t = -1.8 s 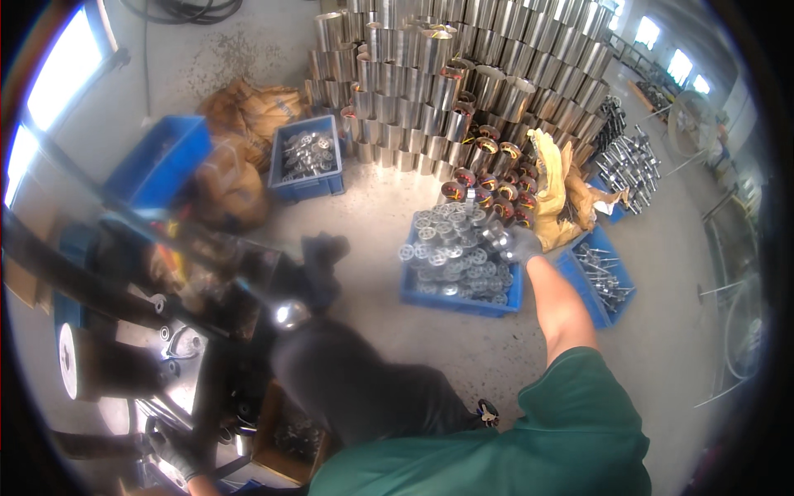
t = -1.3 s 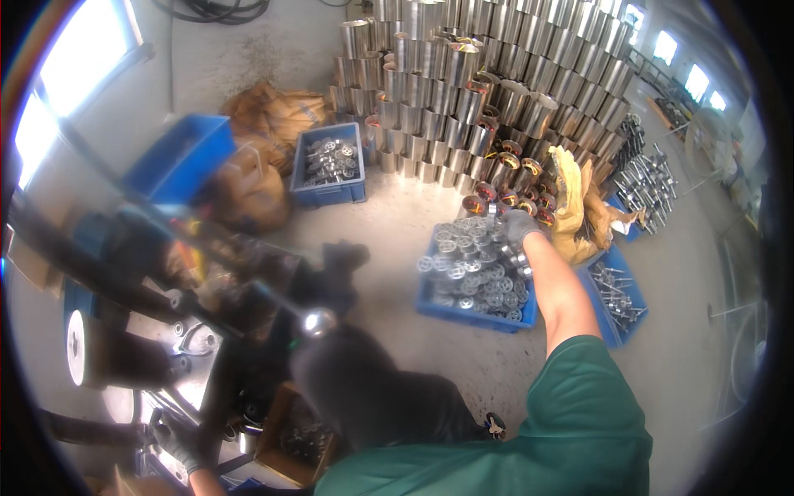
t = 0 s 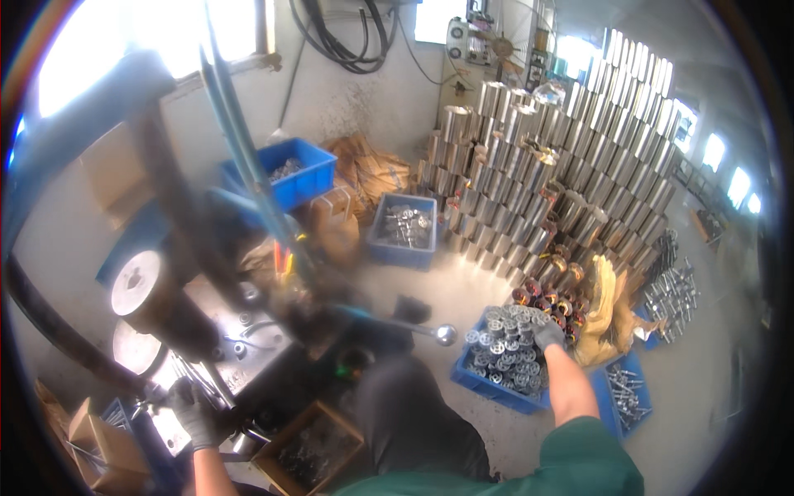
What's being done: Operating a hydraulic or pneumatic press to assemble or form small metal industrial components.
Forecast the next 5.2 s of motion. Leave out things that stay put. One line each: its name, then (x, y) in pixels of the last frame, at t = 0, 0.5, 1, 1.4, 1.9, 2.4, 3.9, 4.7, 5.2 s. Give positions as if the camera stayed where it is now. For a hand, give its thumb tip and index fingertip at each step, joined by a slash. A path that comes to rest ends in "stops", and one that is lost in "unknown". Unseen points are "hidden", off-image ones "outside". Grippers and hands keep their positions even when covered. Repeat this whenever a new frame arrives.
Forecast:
round slotted metal rotor: hidden (530, 366) (328, 445) (303, 450) (270, 399) (273, 402) (157, 268) (141, 272) (141, 272)
round slotted metal rotor: hidden hidden hidden (241, 464) (246, 433) (239, 427) stops
steel pressing sleeve tube: (220, 384) (220, 384) (220, 384) (220, 384) (220, 384) (220, 384) (234, 375) (236, 376) (190, 365)
thin steel shaft: hidden (528, 405) (473, 422) (404, 435) (301, 438) hidden (289, 394) (291, 398) (234, 360)
left hand: (197, 385)/(187, 380) (213, 398)/(204, 385) (306, 434)/(312, 416) (269, 424)/(287, 432) (263, 421)/(266, 417) (294, 427)/(301, 420) (290, 395)/(293, 387) (286, 392)/(283, 386) (212, 370)/(191, 350)
right hand: (531, 323)/(541, 321) (521, 357)/(514, 366) (329, 451)/(332, 432) (312, 454)/(306, 448) (288, 382)/(264, 383) (290, 420)/(273, 382) (165, 279)/(170, 245) (211, 289)/(194, 275) (426, 326)/(419, 317)

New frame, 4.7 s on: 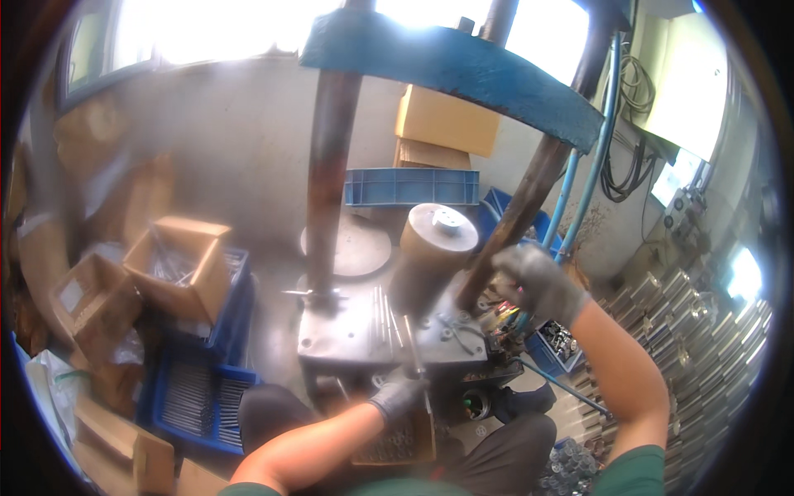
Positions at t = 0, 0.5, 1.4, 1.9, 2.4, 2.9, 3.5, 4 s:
blue press lever with chrome ball knob: (564, 387) (572, 383) (582, 337) (558, 394) (547, 401) (551, 401) (579, 342) (555, 399)
steel pressing sleeve tube: (412, 343) (416, 312) (425, 126) (444, 130) (442, 130) (444, 135) (450, 136) (457, 134)
thin steel shaft: (424, 389) (428, 333) (430, 199) (442, 195) (438, 195) (440, 197) (445, 195) (449, 194)
left hand: (428, 383)/(425, 376) (430, 331)/(429, 304) (438, 179)/(438, 168) (448, 195)/(447, 179) (449, 191)/(446, 194) (451, 193)/(449, 192) stops
right hand: (504, 286)/(499, 266) (584, 406)/(586, 398) (589, 293)/(596, 285) (557, 444)/(560, 432) (544, 456)/(556, 455) (552, 451)/(558, 451) (616, 297)/(619, 283) (558, 453)/(563, 443)

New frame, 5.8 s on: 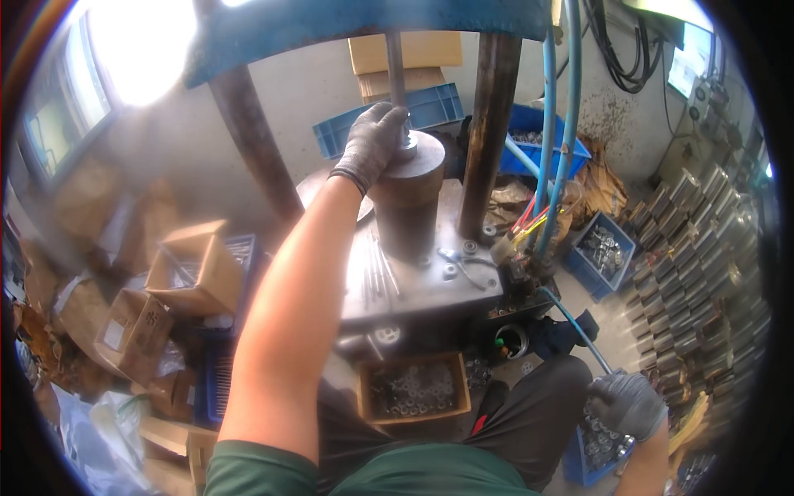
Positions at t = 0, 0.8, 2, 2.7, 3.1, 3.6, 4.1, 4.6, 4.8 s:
blue press lever with chrome ball knob: (582, 335) (593, 251) (588, 310) (581, 314) (585, 317) (596, 325) stops
round slotted metal rotor: (407, 146) (407, 146) (422, 359) (298, 247) (309, 244) stops
steel pressing sleeve tube: (396, 69) (401, 69) (413, 288) stops
thin steel shaft: (403, 126) hidden (419, 346) (283, 250) (299, 246) stops
thin steel shaft: hidden hidden hidden hidden hidden hidden (352, 273) (400, 248) (452, 279)
left hand: (404, 108)/(406, 116) (408, 115)/(407, 109) (429, 339)/(434, 350) (297, 247)/(298, 245) (348, 270)/(343, 265) (361, 293)/(356, 270) (339, 260)/(336, 246) (403, 275)/(398, 271) (451, 310)/(453, 302)
right hand: (599, 399)/(597, 388) (619, 164)/(620, 159) (620, 315)/(625, 300) (605, 336)/(612, 320) (570, 364)/(575, 342) (455, 292)/(452, 277) (458, 307)/(453, 297) (480, 275)/(476, 264) (479, 271)/(472, 252)

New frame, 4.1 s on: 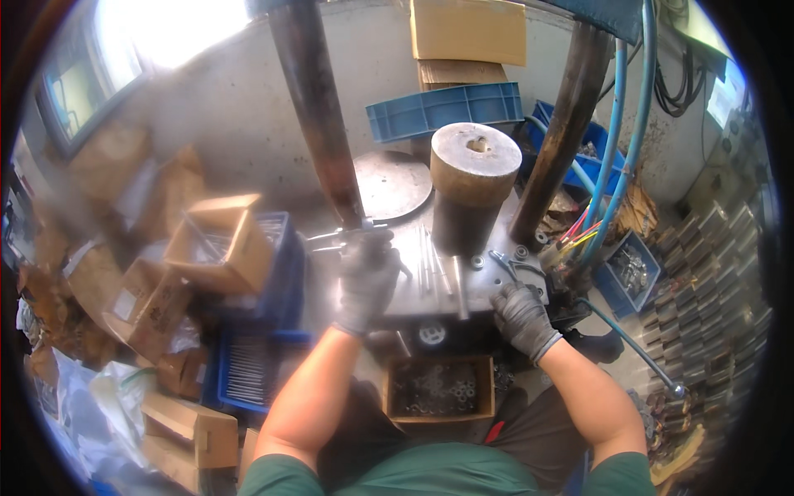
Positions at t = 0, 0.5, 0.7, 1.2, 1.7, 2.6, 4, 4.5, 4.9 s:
thin steel shaft: (402, 267) (454, 246) (504, 284) (519, 303) (514, 307) hidden hidden hidden hidden
left hand: (389, 252)/(388, 237) (454, 275)/(448, 269) (499, 316)/(500, 308) (509, 336)/(510, 324) (508, 336)/(512, 313) (431, 269)/(429, 257) (393, 254)/(387, 250) stops
right hand: (501, 312)/(496, 301) (530, 283)/(526, 271) (531, 279)/(525, 259) (538, 282)/(531, 262) (531, 279)/(517, 274) (529, 314)/(524, 296) (631, 412)/(632, 408) (622, 413)/(627, 408) (632, 416)/(633, 415)

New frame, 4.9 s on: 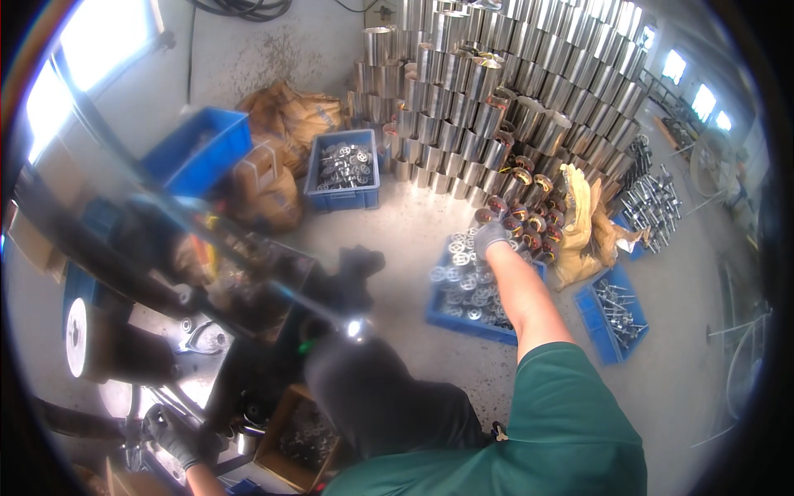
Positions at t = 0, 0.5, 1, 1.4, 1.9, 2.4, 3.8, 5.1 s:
round slotted metal rotor: hidden hidden hidden hidden (497, 248) (515, 260) (82, 339) (77, 330)
steel pressing sleeve tube: (184, 399) (184, 399) (184, 399) (184, 399) (184, 399) (184, 399) (228, 383) (206, 385)
thin steel shaft: hidden hidden hidden hidden hidden hidden (284, 407) (259, 398)
left hand: (162, 407)/(164, 407) (161, 411)/(165, 412) (163, 408)/(166, 408) (163, 408)/(166, 408) (162, 410)/(162, 409) (164, 407)/(163, 405) (303, 411)/(299, 399) (254, 396)/(243, 386)
right hand: (484, 245)/(486, 241) (484, 237)/(480, 234) (490, 245)/(490, 242) (495, 250)/(501, 243) (491, 257)/(509, 241) (496, 269)/(505, 263) (98, 354)/(80, 310) (308, 313)/(288, 286)

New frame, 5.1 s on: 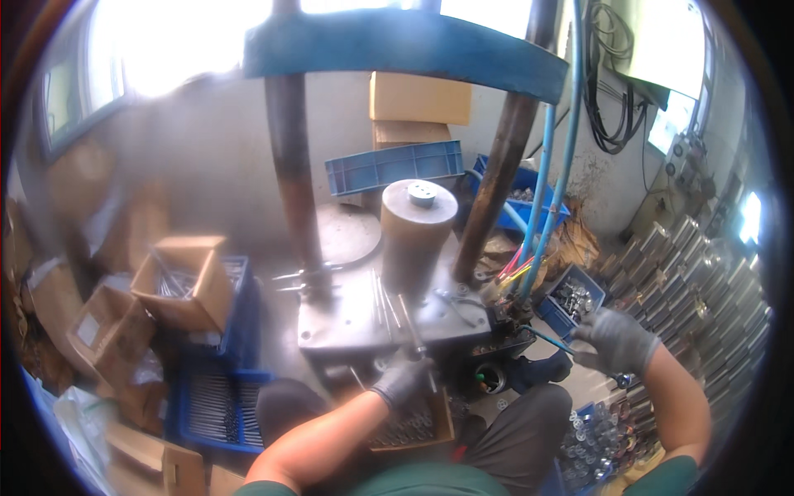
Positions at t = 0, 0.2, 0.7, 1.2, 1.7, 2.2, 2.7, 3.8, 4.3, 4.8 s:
blue press lever with chrome ball knob: (571, 352) (575, 352) (577, 310) (574, 305) (569, 350) (557, 363) (555, 372) (570, 317) (556, 373) (558, 365)
steel pressing sleeve tube: (408, 322) (408, 318) (335, 138) (379, 101) (405, 99) (412, 107) (417, 103) (421, 109) stops
thin steel shaft: (427, 368) (419, 371) (391, 189) (397, 166) (405, 170) (411, 174) (414, 166) stops
left hand: (430, 364)/(423, 350) (425, 362)/(419, 346) (399, 186)/(386, 165) (399, 152)/(394, 138) (411, 156)/(408, 144) (417, 162)/(411, 147) (420, 161)/(419, 165) (425, 162)/(420, 167) (423, 167)/(420, 166) (427, 159)/(422, 164)
right hand: (578, 358)/(580, 337) (593, 373)/(597, 359) (603, 261)/(620, 233) (594, 242)/(602, 228) (586, 370)/(591, 348) (569, 413)/(573, 399) (568, 419)/(576, 418) (612, 276)/(614, 267) (566, 430)/(573, 427) (574, 419)/(575, 410)

